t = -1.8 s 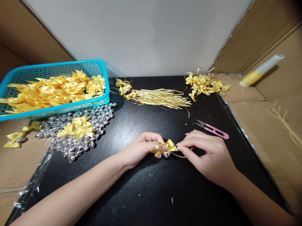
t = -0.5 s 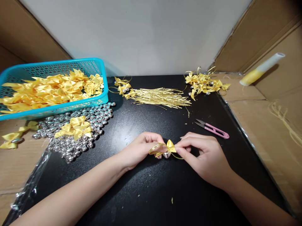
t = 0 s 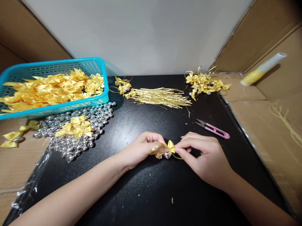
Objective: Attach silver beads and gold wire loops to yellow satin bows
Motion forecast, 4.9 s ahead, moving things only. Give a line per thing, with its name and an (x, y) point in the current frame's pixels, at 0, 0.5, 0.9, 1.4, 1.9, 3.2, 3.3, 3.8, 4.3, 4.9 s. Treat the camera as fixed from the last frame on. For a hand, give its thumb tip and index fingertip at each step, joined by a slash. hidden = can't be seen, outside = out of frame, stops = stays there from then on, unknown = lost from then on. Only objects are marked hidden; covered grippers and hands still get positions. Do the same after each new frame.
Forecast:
yellow satin bow with silver bead and gold wire loop: (167, 149) (167, 149) (168, 145) (168, 142) (169, 143) (167, 141) (166, 139) (167, 141) (167, 143) (170, 143)
left hand: (170, 152)/(165, 154) (171, 150)/(164, 155) (170, 145)/(165, 151) (172, 141)/(165, 148) (173, 142)/(169, 148) (169, 140)/(165, 145) (168, 138)/(165, 143) (169, 140)/(165, 147) (168, 142)/(167, 148) (173, 142)/(168, 148)
right hand: (177, 147)/(174, 156) (175, 148)/(173, 154) (176, 144)/(175, 147) (181, 144)/(178, 144) (178, 141)/(174, 142) (178, 163)/(175, 171) (176, 175)/(177, 185) (186, 155)/(187, 153) (210, 148)/(213, 150) (179, 155)/(175, 153)

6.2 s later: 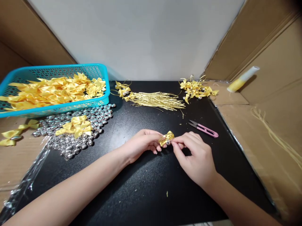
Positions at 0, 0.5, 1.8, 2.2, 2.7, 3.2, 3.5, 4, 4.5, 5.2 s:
left hand: (168, 138)/(167, 144) (167, 136)/(166, 144) (170, 140)/(165, 138) (171, 139)/(165, 140) (171, 138)/(165, 139) (171, 139)/(165, 139) (170, 139)/(165, 138) (171, 141)/(166, 137) (169, 142)/(165, 142) (168, 141)/(165, 141)

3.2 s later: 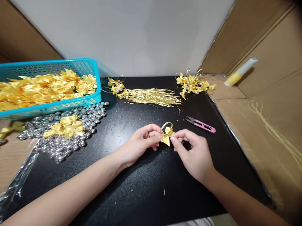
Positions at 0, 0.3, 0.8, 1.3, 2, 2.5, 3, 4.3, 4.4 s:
left hand: (166, 136)/(161, 137) (165, 136)/(161, 136) (166, 139)/(162, 135) (165, 139)/(161, 140) (164, 139)/(161, 139) (164, 139)/(161, 140) stops
right hand: (173, 138)/(172, 143) (173, 139)/(172, 143) (170, 138)/(171, 145) (170, 139)/(171, 145) (170, 142)/(172, 148) (169, 141)/(170, 147) (167, 141)/(168, 146) (167, 139)/(166, 144) (167, 140)/(165, 142)

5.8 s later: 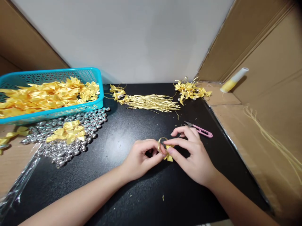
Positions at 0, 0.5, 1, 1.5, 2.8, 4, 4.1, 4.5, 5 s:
yellow satin bow with silver bead and gold wire loop: (168, 153) (167, 153) (167, 152) (167, 152) (167, 148) (166, 144) (166, 142) stops
left hand: (165, 154)/(164, 157) (165, 155)/(162, 158) (165, 155)/(162, 158) (166, 156)/(162, 157) (166, 151)/(163, 148) (169, 147)/(169, 143) (168, 146)/(168, 141) (166, 142)/(169, 143) (168, 145)/(168, 143)
right hand: (171, 147)/(165, 146) (165, 152)/(166, 152) (173, 149)/(176, 151) (179, 142)/(184, 140) (174, 142)/(174, 140) (176, 143)/(176, 140) (181, 140)/(179, 139) (179, 138)/(179, 139) (178, 139)/(178, 140)

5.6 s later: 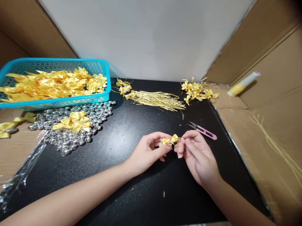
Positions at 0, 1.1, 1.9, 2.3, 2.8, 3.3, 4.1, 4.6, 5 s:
left hand: (175, 146)/(173, 142) (172, 144)/(171, 142) (166, 139)/(166, 138) (168, 141)/(167, 139) (173, 147)/(170, 145) (166, 137)/(165, 139) (172, 144)/(170, 143) (173, 146)/(170, 143) (170, 145)/(170, 144)
right hand: (186, 138)/(185, 139) (187, 150)/(184, 152) (170, 152)/(167, 152) (169, 149)/(171, 146) (167, 152)/(182, 148) (177, 144)/(180, 143) (173, 146)/(171, 149) (173, 147)/(171, 150) (175, 145)/(172, 145)

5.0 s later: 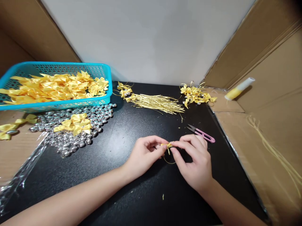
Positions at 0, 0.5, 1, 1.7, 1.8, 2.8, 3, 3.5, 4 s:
yellow satin bow with silver bead and gold wire loop: (168, 147) (169, 146) (170, 142) (159, 103) (170, 99) (169, 116) (167, 112) (167, 115) (171, 116)
left hand: (170, 147)/(169, 147) (166, 145)/(169, 140) (156, 146)/(166, 143) (151, 97)/(150, 81) (161, 99)/(156, 80) (169, 108)/(160, 91) (164, 107)/(157, 90) (164, 112)/(166, 114) (172, 122)/(168, 117)
right hand: (174, 147)/(171, 147) (174, 146)/(167, 145) (184, 144)/(182, 138) (187, 124)/(182, 123) (188, 111)/(184, 113) (178, 121)/(179, 129) (182, 125)/(185, 132) (179, 108)/(184, 105) (181, 110)/(186, 103)

